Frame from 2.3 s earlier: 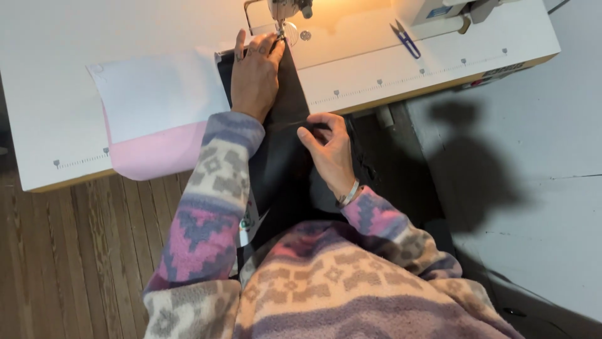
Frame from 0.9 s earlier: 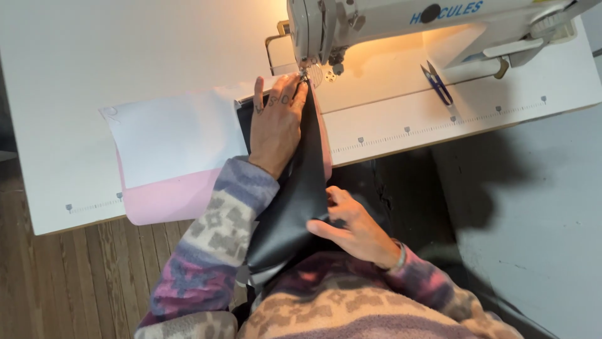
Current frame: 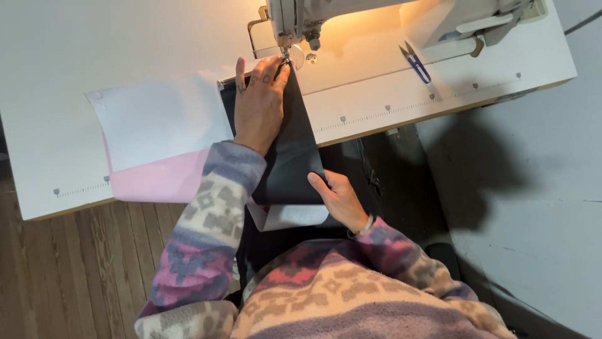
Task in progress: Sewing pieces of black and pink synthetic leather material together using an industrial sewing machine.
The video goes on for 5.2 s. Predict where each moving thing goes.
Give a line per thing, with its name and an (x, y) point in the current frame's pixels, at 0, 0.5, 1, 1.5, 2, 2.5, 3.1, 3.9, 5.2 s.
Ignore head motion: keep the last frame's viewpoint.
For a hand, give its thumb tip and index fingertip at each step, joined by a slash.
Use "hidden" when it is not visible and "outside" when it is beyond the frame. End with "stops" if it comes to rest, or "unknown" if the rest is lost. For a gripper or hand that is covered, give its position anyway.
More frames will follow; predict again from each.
left hand: (275, 88)/(283, 65) (278, 85)/(287, 62) (278, 83)/(286, 63) (280, 85)/(285, 70) (278, 81)/(286, 68) (280, 80)/(286, 67) (278, 79)/(287, 66) (278, 75)/(287, 62) (254, 138)/(242, 117)
right hand: (312, 180)/(310, 186) (323, 188)/(310, 191) (323, 187)/(310, 191) (320, 186)/(313, 197) (319, 186)/(320, 203) (317, 187)/(316, 202) (315, 184)/(300, 182) (321, 181)/(305, 179) (332, 199)/(326, 202)

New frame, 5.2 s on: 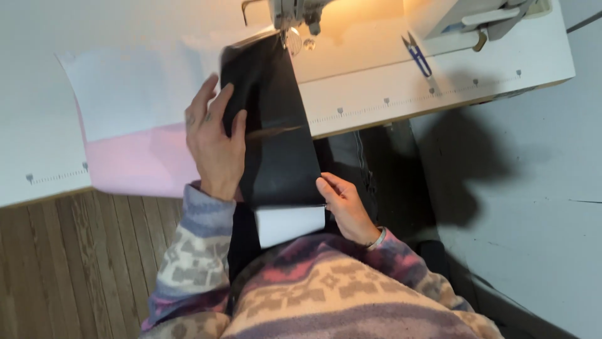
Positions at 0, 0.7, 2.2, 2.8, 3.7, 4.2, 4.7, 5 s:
black, pink and white synthetic leather piece: (207, 127) (214, 129) (204, 123) (204, 111) (204, 112) (204, 110) (203, 110) (202, 103)
left hand: (242, 111)/(230, 87) (257, 197)/(253, 196) (319, 162)/(305, 156) (294, 111)/(291, 83) (284, 83)/(274, 45) (284, 83)/(270, 43) (283, 83)/(270, 43) (282, 72)/(267, 32)
right hand: (320, 184)/(314, 187) (332, 174)/(309, 174) (332, 154)/(319, 159) (304, 104)/(297, 109) (301, 118)/(297, 129) (305, 121)/(299, 126) (303, 122)/(298, 129) (302, 110)/(296, 118)

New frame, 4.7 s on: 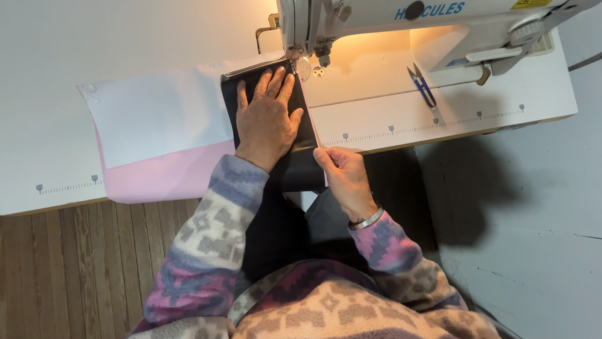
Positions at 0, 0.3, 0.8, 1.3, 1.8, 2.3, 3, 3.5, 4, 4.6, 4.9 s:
black, pink and white synthetic leather piece: (221, 137) (220, 131) (218, 117) (217, 112) (216, 99) (215, 88) (216, 91) (216, 93) (215, 97) (214, 88) (216, 80)
left hand: (299, 113)/(289, 76) (298, 103)/(287, 66) (297, 89)/(288, 54) (294, 80)/(285, 47) (289, 65)/(286, 35) (289, 46)/(283, 17) (293, 84)/(291, 55) (291, 88)/(287, 57) (279, 78)/(284, 57) (274, 73)/(284, 47) (277, 60)/(285, 38)
right hand: (318, 152)/(312, 158) (317, 141)/(310, 147) (314, 126)/(309, 137) (314, 122)/(309, 129) (311, 125)/(307, 132) (313, 127)/(309, 135) (316, 137)/(313, 148) (311, 162)/(315, 166) (318, 161)/(313, 172) (320, 150)/(312, 157) (319, 142)/(312, 153)

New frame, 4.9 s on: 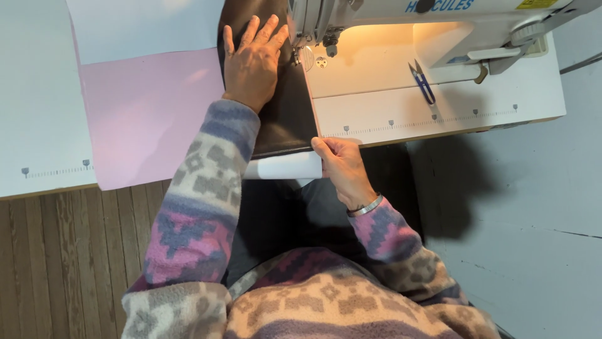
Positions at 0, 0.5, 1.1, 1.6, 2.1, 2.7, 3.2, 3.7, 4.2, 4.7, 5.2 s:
black, pink and white synthetic leather piece: (210, 68) (209, 52) (215, 60) (217, 62) (215, 64) (210, 62) (207, 50) (206, 41) (203, 35) (205, 29) (204, 24)
left hand: (275, 50)/(285, 27) (275, 34)/(286, 9) (210, 103)/(196, 70) (211, 101)/(196, 70) (209, 101)/(196, 71) (208, 106)/(192, 75) (205, 91)/(188, 59) (202, 83)/(186, 50) (201, 76)/(182, 44) (198, 65)/(181, 33) (194, 57)/(177, 26)
right hand: (317, 139)/(309, 150) (315, 125)/(310, 137) (312, 121)/(308, 135) (310, 144)/(315, 125) (305, 145)/(308, 122) (306, 134)/(303, 113) (308, 122)/(304, 99) (308, 113)/(306, 90) (306, 103)/(304, 82) (303, 96)/(301, 75) (305, 107)/(308, 85)

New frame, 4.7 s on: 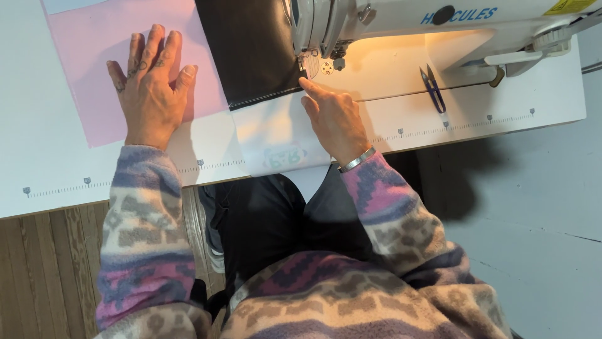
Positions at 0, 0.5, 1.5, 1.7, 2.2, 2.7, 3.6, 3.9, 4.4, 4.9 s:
black, pink and white synthetic leather piece: (199, 33) (198, 27) (198, 14) (195, 20) outside (147, 66) (204, 130) (198, 128) (194, 125) (189, 119)
left hand: (194, 70)/(176, 36) (190, 61)/(171, 29) (185, 48)/(165, 13) (186, 53)/(166, 21) (180, 57)/(155, 21) (196, 136)/(155, 104) (291, 108)/(296, 80) (257, 76)/(256, 51) (237, 75)/(259, 64) (224, 55)/(236, 55)
right hand: (304, 101)/(301, 78) (306, 113)/(308, 89) (306, 108)/(313, 85) (312, 113)/(318, 93) (315, 106)/(323, 87) (330, 115)/(329, 104) (358, 81)/(349, 73) (321, 111)/(320, 108) (331, 116)/(331, 106) (290, 129)/(295, 86)

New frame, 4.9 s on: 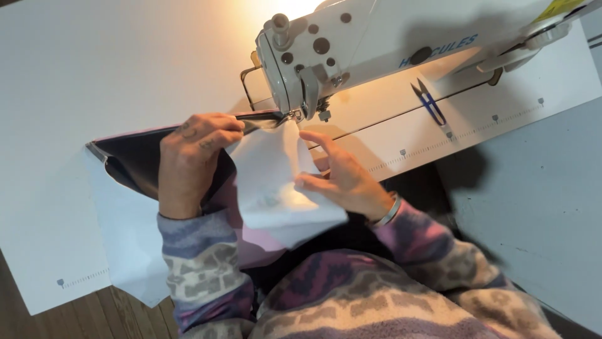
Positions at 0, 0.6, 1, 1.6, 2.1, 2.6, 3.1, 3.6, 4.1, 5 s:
black, pink and white synthetic leather piece: (207, 200) (211, 201) (214, 200) (214, 199) (206, 203) (206, 210) (198, 204) (191, 207) (188, 207) (181, 199)
left hand: (226, 134)/(236, 134) (280, 154)/(290, 125) (281, 138)/(290, 120) (288, 125)/(290, 116) (276, 119)/(282, 108) (283, 131)/(287, 122) (281, 128)/(284, 121) (279, 133)/(281, 128) (277, 135)/(281, 127) (275, 130)/(280, 124)
right hand: (297, 186)/(295, 141) (297, 185)/(300, 141) (300, 189)/(304, 136) (293, 167)/(309, 104) (273, 169)/(301, 111) (286, 181)/(301, 120) (270, 180)/(306, 121) (307, 136)/(295, 113) (312, 131)/(298, 114) (312, 127)/(298, 113)

